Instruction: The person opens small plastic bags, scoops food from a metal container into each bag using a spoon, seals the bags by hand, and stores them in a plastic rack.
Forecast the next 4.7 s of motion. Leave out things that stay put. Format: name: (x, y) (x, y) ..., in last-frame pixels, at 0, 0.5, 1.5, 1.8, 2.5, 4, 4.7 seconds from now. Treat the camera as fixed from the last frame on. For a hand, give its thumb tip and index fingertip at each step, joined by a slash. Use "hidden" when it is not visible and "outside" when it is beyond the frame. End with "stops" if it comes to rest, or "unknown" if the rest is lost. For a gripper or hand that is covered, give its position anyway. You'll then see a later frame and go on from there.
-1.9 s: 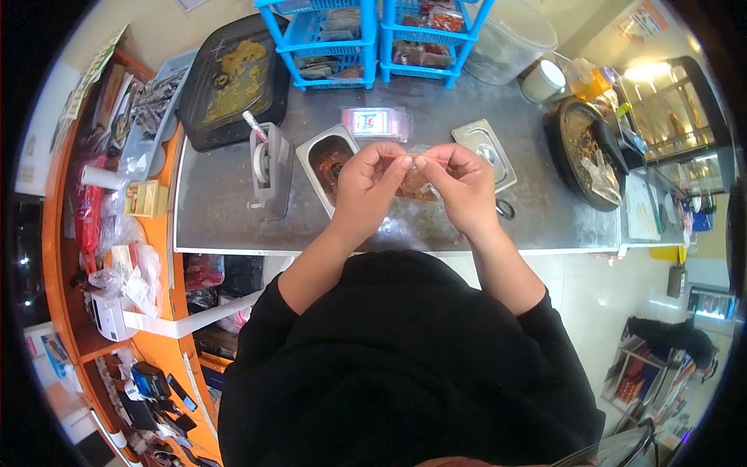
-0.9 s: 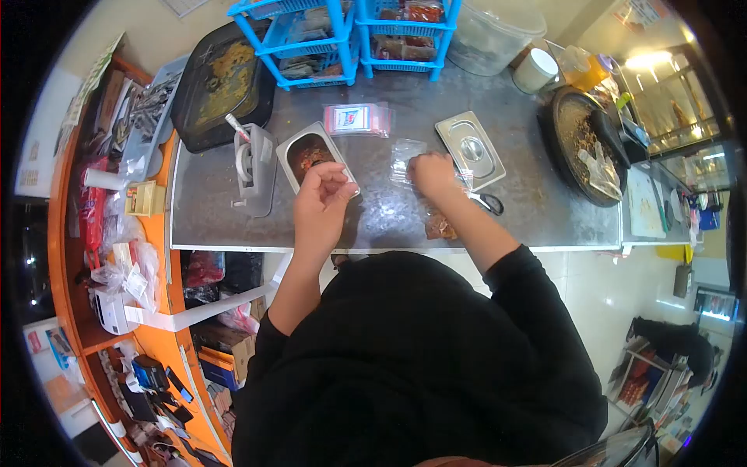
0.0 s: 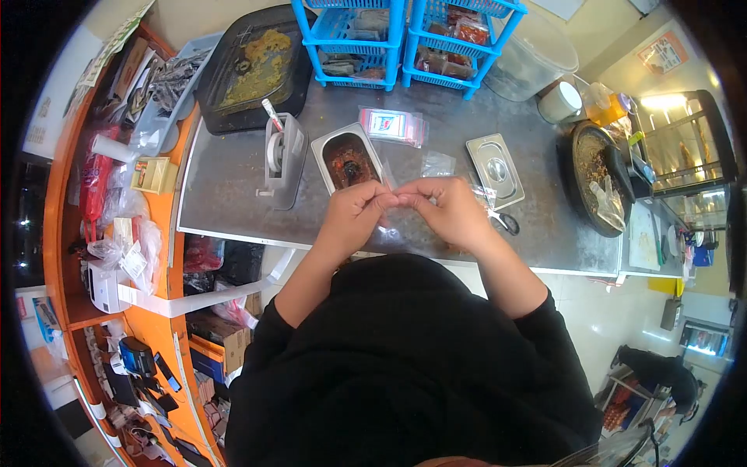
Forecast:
black long-handled spoon: (351, 174) (351, 174) (351, 174) (351, 174) (351, 174) (365, 166) (390, 165)
small clear zip bag: (390, 187) (373, 176) (363, 178) (364, 186) (329, 243) (321, 200) (319, 203)
left hand: (392, 196)/(392, 205) (368, 193)/(371, 204) (365, 196)/(372, 203) (369, 203)/(378, 214) (337, 220)/(360, 196) (345, 216)/(317, 188) (344, 216)/(310, 185)
right hand: (405, 202)/(400, 195) (378, 200)/(378, 194) (379, 204)/(381, 197) (379, 203)/(383, 195) (358, 230)/(352, 222) (371, 147)/(369, 153) (416, 143)/(411, 145)

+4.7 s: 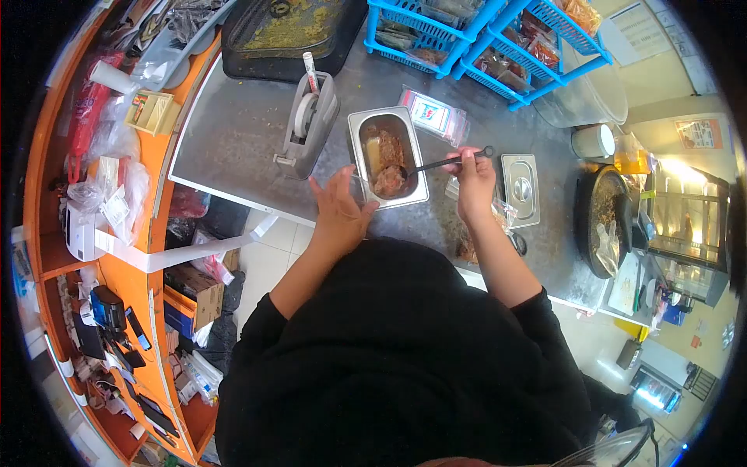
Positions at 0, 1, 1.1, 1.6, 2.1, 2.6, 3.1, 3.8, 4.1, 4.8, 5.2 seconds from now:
black long-handled spoon: (434, 165) (418, 175) (427, 171) (439, 169) (471, 144) (442, 176) (440, 190) (398, 189) stops
small clear zip bag: (356, 193) (355, 191) (355, 192) (353, 187) (376, 173) (386, 167) (386, 169) (392, 175) (382, 170) (408, 160) (432, 162)
left hand: (371, 206)/(344, 166) (367, 206)/(341, 164) (367, 206)/(340, 163) (371, 201)/(336, 157) (391, 186)/(356, 128) (406, 180)/(355, 116) (406, 181)/(354, 118) (363, 156)/(355, 155) (358, 155)/(351, 152) (420, 188)/(412, 138) (426, 166)/(422, 134)
right hand: (467, 149)/(460, 150) (441, 158)/(436, 158) (445, 156)/(440, 157) (470, 159)/(464, 159) (521, 131)/(513, 124) (477, 181)/(473, 189) (474, 199)/(476, 207) (413, 176)/(420, 169) (395, 175)/(402, 169) (425, 149)/(428, 145) (455, 156)/(453, 149)

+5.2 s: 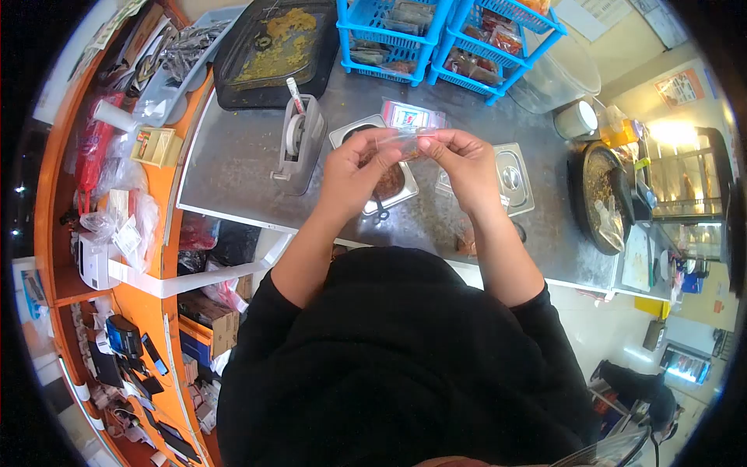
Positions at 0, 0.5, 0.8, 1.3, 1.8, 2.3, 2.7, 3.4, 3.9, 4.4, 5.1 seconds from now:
small clear zip bag: (403, 152) (447, 182) (476, 224) (479, 239) (471, 249) hidden hidden hidden hidden hidden hidden
bunch of filled plastic bags: (468, 242) (468, 242) (468, 242) (468, 242) (477, 240) (471, 237) (474, 231) (475, 233) (461, 188) (394, 129) (303, 128)
left hand: (397, 156)/(392, 130) (437, 159)/(442, 161) (480, 209)/(478, 208) (464, 244)/(457, 225) (450, 235)/(449, 217) (466, 230)/(470, 214) (489, 226)/(481, 199) (484, 242)/(495, 220) (466, 179)/(471, 174) (383, 99)/(385, 90) (264, 111)/(273, 98)
right hand: (421, 142)/(419, 137) (465, 163)/(462, 159) (491, 211)/(488, 209) (492, 246)/(492, 242) (492, 248)/(493, 239) (492, 238)/(495, 234) (495, 220)/(499, 221) (494, 231)/(496, 230) (481, 184)/(487, 175) (412, 95)/(407, 89) (398, 92)/(396, 64)

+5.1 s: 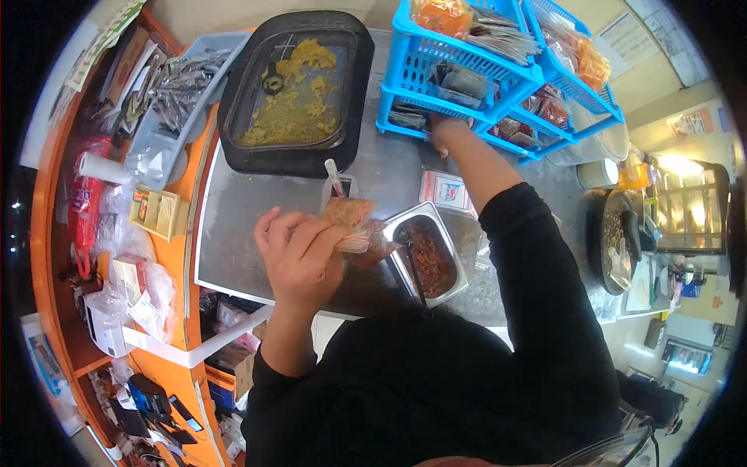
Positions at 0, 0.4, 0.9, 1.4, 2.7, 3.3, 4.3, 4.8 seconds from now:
bunch of filled plastic bags: (355, 230) (346, 247) (390, 293) (517, 346) (504, 365) (509, 363) (444, 150) (426, 124)
small bag of orange food: hidden hidden (465, 199) (502, 272) (478, 284) (524, 285) stops
small bag of brown food: hidden hidden (459, 200) (494, 270) (494, 281) stops
left hand: (326, 243)/(340, 232) (317, 256)/(331, 244) (349, 292)/(367, 285) (481, 337)/(499, 338) (475, 362)/(485, 360) (477, 359)/(490, 356) (433, 129)/(431, 124) (425, 105)/(420, 100)
right hand: (439, 160)/(434, 122) (438, 150)/(437, 135) (479, 203)/(483, 188) (517, 270)/(520, 261) (469, 313)/(472, 301) (541, 284)/(536, 280) (559, 303)/(570, 291) (549, 298)/(560, 286)

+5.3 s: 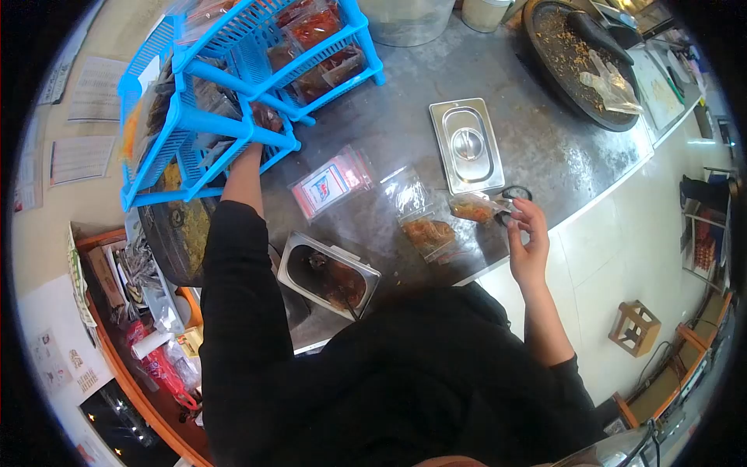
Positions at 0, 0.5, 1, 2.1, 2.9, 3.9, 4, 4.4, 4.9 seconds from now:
bunch of filled plastic bags: (266, 119) (266, 115) (256, 137) stops
small bag of orange food: (474, 208) (474, 208) (474, 208) (474, 208) (474, 207) (262, 202) (253, 174) (270, 147) (260, 146)
small bag of brown food: (430, 235) (430, 235) (429, 236) (448, 248) (453, 257) (265, 205) (255, 177) (268, 150) (257, 150)
left hand: (260, 107)/(252, 106) (264, 110)/(255, 107) (280, 220)/(270, 195) (431, 255)/(430, 248) (437, 277)/(436, 269) (238, 222)/(236, 213) (240, 195)/(239, 190) (247, 146)/(249, 143) (242, 143)/(247, 145)
right hand: (512, 223)/(515, 203) (509, 240)/(510, 221) (465, 259)/(448, 246) (468, 247)/(465, 235) (485, 208)/(494, 204) (408, 253)/(394, 245) (431, 242)/(420, 236) (466, 232)/(457, 229) (472, 226)/(463, 223)

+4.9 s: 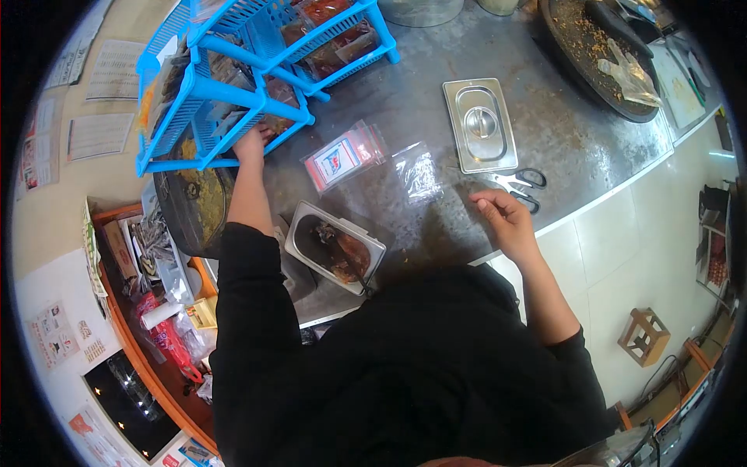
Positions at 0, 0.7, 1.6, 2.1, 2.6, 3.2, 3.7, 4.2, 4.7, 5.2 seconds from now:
black long-handled spoon: (345, 259) (340, 256) (343, 292) (347, 283) (347, 261) (336, 258) (345, 242) (364, 267) (360, 257) (342, 242)
left hand: (257, 117)/(263, 120) (300, 282)/(290, 273) (334, 293)/(342, 296) (332, 292)/(342, 292) (337, 289)/(349, 286) stops
right hand: (480, 202)/(472, 199) (378, 294)/(351, 297) (368, 339)/(355, 342) (347, 310)/(334, 311) (361, 299)/(339, 305) (349, 307)/(329, 312) (362, 277)/(343, 285) (360, 290)/(352, 294) (356, 280)/(341, 286) (358, 270)/(337, 281)

